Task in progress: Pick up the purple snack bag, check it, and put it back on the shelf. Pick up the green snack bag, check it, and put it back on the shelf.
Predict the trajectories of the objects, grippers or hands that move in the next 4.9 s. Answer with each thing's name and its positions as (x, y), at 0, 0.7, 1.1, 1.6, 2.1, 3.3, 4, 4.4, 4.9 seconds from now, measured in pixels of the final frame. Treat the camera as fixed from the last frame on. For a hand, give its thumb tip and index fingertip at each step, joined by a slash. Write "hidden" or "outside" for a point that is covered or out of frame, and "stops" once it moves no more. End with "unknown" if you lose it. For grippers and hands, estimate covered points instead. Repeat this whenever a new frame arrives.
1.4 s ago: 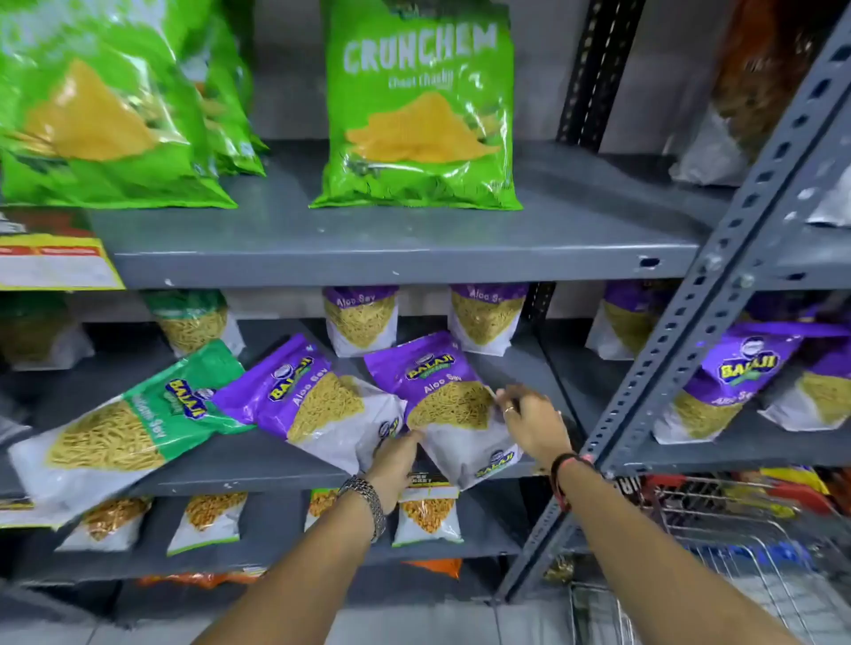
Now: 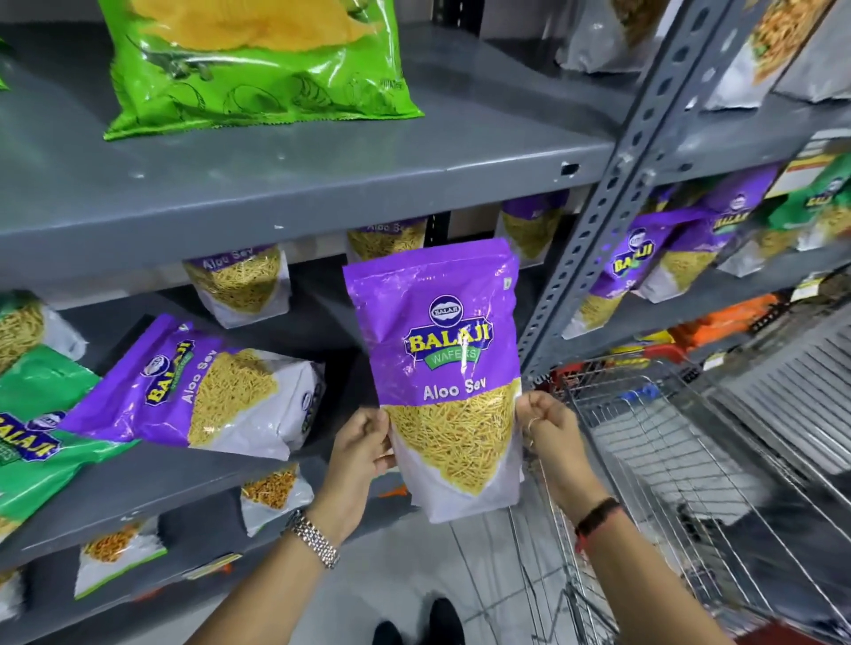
purple Aloo Sev snack bag: (445, 379) (405, 288) (414, 286) stops
purple Aloo Sev snack bag: (206, 392) (206, 392) (206, 392) (211, 391) (208, 409) (249, 333) (262, 329) stops
green Ratlami Sev snack bag: (33, 432) (33, 432) (33, 432) (33, 432) (33, 432) (33, 432) outside outside outside
left hand: (388, 414)/(397, 426) (352, 306)/(355, 309) (314, 313)/(313, 300) (170, 437)/(182, 446) (170, 457)/(178, 458) (159, 347)/(167, 363) outside outside outside
right hand: (519, 409)/(517, 414) (458, 296)/(446, 289) (439, 357)/(433, 368) (270, 334)/(277, 363) (264, 368)/(264, 380) (324, 331)/(314, 335) (209, 452)/(200, 441) (30, 493)/(41, 494) (82, 506)/(70, 513)

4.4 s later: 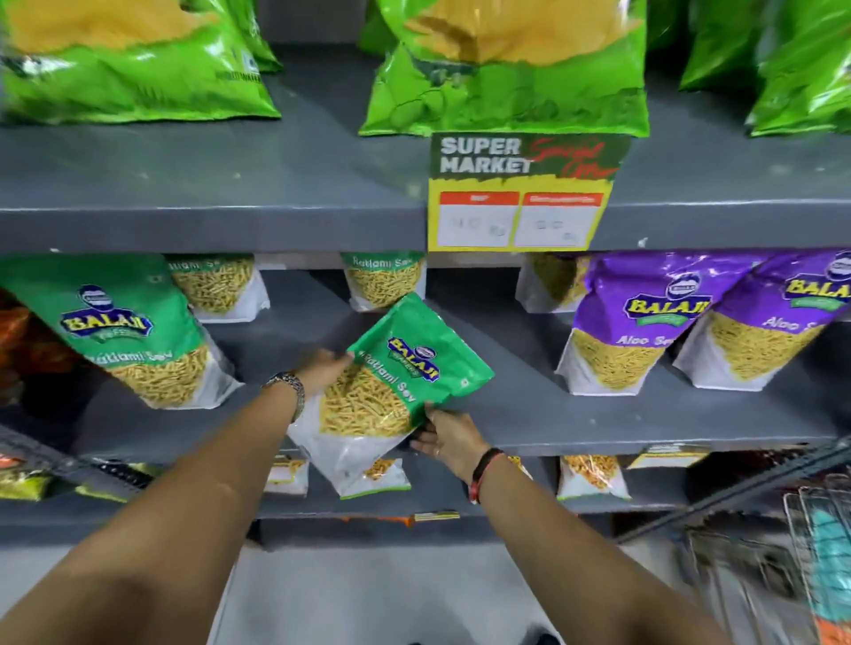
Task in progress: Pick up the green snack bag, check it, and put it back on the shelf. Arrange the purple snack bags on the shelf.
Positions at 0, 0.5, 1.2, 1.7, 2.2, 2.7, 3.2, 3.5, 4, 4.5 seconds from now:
purple Aloo Sev snack bag: (641, 323) (641, 323) (641, 323) (641, 323) (641, 323) (641, 323) (641, 323) (641, 323) (623, 322) (605, 322)
green Ratlami Sev snack bag: (386, 392) (432, 405) (492, 375) (445, 321) (425, 316) (385, 315) (375, 320) stops
left hand: (350, 355)/(345, 371) (374, 394)/(380, 393) (425, 383)/(434, 375) (394, 337)/(395, 333) (393, 352)/(385, 345) (353, 352)/(344, 336) (419, 398)/(420, 387) (548, 386)/(531, 362) (580, 387)/(580, 349) (572, 378)/(543, 349)
right hand: (420, 408)/(415, 410) (482, 431)/(486, 435) (560, 378)/(547, 382) (501, 318)/(492, 317) (461, 355)/(457, 358) (427, 355)/(423, 356) (595, 416)/(604, 401) (646, 383)/(654, 364) (623, 383)/(621, 353) (631, 384)/(625, 356)

